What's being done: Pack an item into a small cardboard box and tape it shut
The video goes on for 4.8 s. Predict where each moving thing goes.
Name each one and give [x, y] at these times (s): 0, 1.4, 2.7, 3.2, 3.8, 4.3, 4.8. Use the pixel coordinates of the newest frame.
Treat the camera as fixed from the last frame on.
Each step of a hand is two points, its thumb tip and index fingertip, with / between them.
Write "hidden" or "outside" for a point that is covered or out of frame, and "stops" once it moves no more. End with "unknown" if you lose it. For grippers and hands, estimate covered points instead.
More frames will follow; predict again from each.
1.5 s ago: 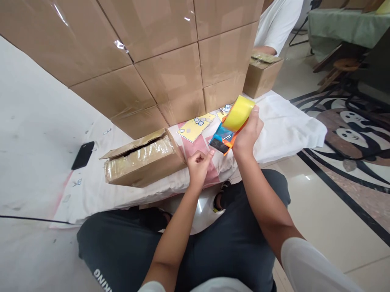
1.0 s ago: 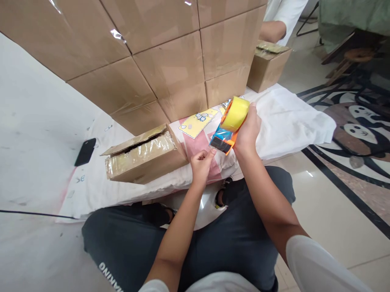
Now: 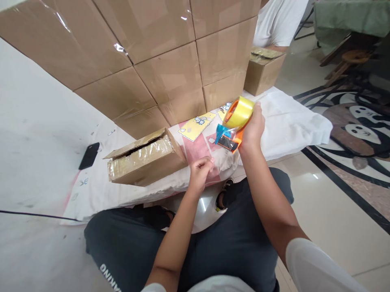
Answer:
strip of clear tape: [211, 165] [202, 166] [73, 134] [59, 158] [84, 171] [106, 192] [144, 174]
left hand: [214, 159]/[209, 174] [201, 161]/[201, 173] [44, 136]/[98, 159] outside/[84, 170] [41, 173]/[97, 180] [85, 191]/[109, 188] [134, 175]/[147, 175]
right hand: [260, 99]/[235, 107] [243, 109]/[240, 118] [168, 208]/[169, 214] [171, 208]/[170, 211] [171, 198]/[177, 200] [200, 122]/[198, 124] [205, 126]/[203, 123]

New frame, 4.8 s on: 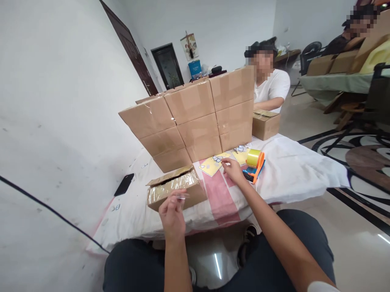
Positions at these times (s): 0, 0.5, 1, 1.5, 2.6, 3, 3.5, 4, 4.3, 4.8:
small cardboard box with tape-covered flaps: [174, 188] [174, 188] [173, 193] [163, 194] [161, 195] [160, 196] [158, 197] [158, 196] stops
strip of clear tape: [180, 197] [197, 186] [188, 169] [175, 176] [180, 176] [178, 178] [176, 180] [176, 179] [176, 179] [179, 178]
left hand: [175, 196]/[181, 199] [192, 191]/[198, 202] [180, 192]/[174, 179] [182, 196]/[171, 177] [180, 196]/[176, 182] [180, 196]/[177, 184] [180, 196]/[177, 183] [180, 196]/[176, 183] [179, 196]/[176, 181] [183, 199]/[187, 188]
right hand: [222, 164]/[220, 161] [201, 182]/[198, 182] [196, 165]/[198, 169] [178, 173]/[179, 171] [178, 177]/[182, 165] [177, 177]/[180, 163] [175, 178]/[175, 165] [176, 179]/[175, 165] [176, 178]/[175, 165] [180, 178]/[176, 164]

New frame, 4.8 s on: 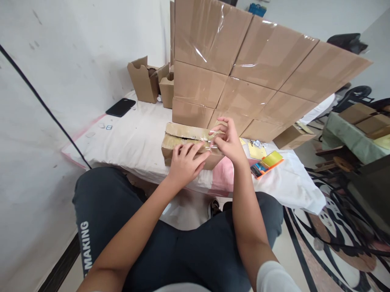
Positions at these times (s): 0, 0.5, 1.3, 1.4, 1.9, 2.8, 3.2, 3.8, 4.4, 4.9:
small cardboard box with tape-covered flaps: [193, 145] [193, 146] [194, 146] [194, 146] [194, 146] [223, 149] [351, 146] [291, 136] stops
left hand: [202, 161]/[210, 153] [204, 161]/[209, 154] [204, 161]/[209, 155] [204, 161]/[208, 155] [204, 161]/[210, 153] [199, 157]/[196, 144] [203, 167]/[203, 158] [203, 168]/[204, 165] [155, 87]/[129, 74] [153, 88]/[130, 74]
right hand: [213, 140]/[218, 122] [213, 135]/[217, 121] [213, 132]/[218, 123] [213, 133]/[217, 124] [211, 136]/[219, 124] [236, 169]/[266, 149] [331, 160]/outside [289, 140]/[291, 138] [183, 126]/[177, 123] unknown

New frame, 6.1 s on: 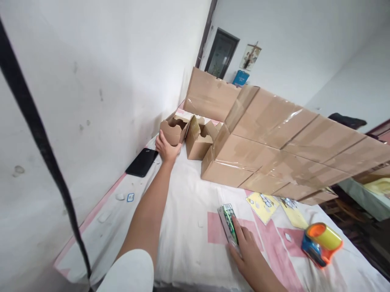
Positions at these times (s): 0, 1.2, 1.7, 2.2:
small cardboard box with notched flaps: [174, 130] [217, 169] [235, 201] [247, 222]
small green and white carton: [229, 224] [308, 261] [301, 264] [297, 262]
left hand: [180, 144]/[161, 131] [231, 203]/[204, 185] unknown
right hand: [237, 243]/[233, 216] [302, 271]/[315, 248] [299, 284]/[306, 253] [293, 280]/[304, 251]

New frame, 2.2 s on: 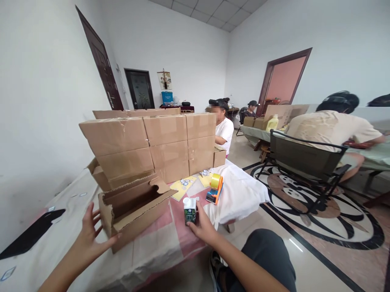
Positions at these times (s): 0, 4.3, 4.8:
small cardboard box with notched flaps: [134, 209] [145, 248] [140, 248]
small green and white carton: [190, 210] hidden [149, 227]
left hand: [120, 230]/[91, 202] [107, 275]/[105, 222] [108, 281]/[98, 226]

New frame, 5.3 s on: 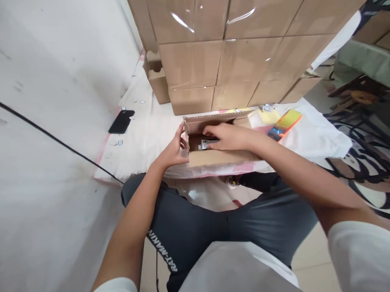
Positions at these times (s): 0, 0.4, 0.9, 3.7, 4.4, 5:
orange and blue tape dispenser with yellow roll: [285, 125] [285, 125] [285, 125] hidden [300, 125] [306, 134]
small cardboard box with notched flaps: [219, 142] [219, 140] [225, 132] [227, 134] [222, 137] [222, 137]
small green and white carton: [208, 144] [216, 141] [216, 141] hidden hidden hidden
right hand: [212, 146]/[208, 136] [251, 142]/[239, 141] [246, 130]/[239, 115] unknown

